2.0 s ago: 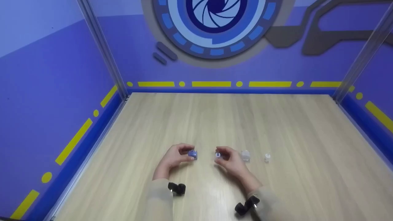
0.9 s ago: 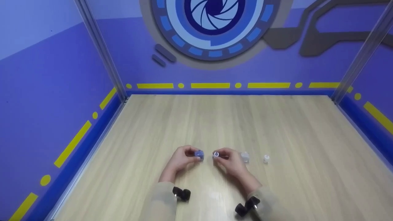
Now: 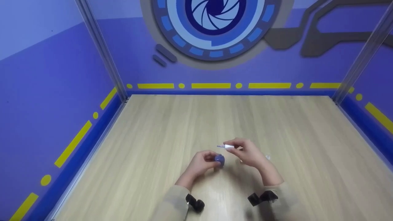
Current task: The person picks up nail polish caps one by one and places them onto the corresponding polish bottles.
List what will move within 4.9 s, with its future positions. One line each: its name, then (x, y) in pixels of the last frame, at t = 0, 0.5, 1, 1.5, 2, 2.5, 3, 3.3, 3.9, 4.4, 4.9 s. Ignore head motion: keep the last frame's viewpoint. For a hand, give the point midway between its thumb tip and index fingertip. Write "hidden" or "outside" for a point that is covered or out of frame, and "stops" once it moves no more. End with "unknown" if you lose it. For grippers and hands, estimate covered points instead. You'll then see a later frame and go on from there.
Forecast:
white cap with blue brush: (228, 147) (230, 148) (229, 149) (227, 152) (224, 154) (222, 154) stops
right hand: (227, 149) (229, 151) (229, 154) (227, 156) (224, 158) (223, 157) stops

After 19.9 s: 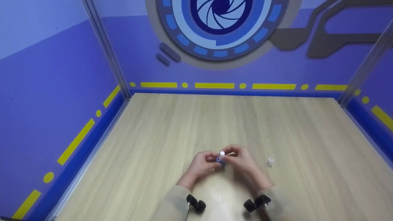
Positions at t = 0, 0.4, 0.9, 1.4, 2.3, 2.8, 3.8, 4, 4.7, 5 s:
blue nail polish bottle: (220, 161) (220, 160) (218, 156) (210, 152) stops
white cap with blue brush: (222, 155) (221, 154) (220, 151) (213, 147) (208, 147) stops
left hand: (223, 163) (222, 162) (221, 159) (215, 153) (209, 152) (208, 152) (236, 145) (244, 150) (249, 158) (249, 159)
right hand: (223, 156) (222, 155) (221, 153) (215, 148) (210, 149) (213, 145) (268, 140) (275, 145) (272, 160) (271, 161)

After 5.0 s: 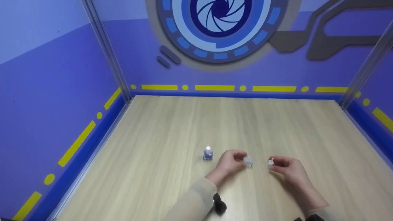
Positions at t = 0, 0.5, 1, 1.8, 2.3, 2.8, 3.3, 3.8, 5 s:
clear nail polish bottle: (248, 161) (247, 161) (244, 159) (239, 161) stops
white cap with clear brush: (270, 163) (271, 163) (268, 162) (253, 147) (251, 149) (252, 147) (248, 147) (245, 150) (241, 155)
left hand: (249, 162) (249, 162) (244, 161) (241, 161) unknown
right hand: (271, 164) (271, 165) (268, 163) (254, 149) (250, 152) (250, 149) (246, 150) (243, 152) (242, 155)

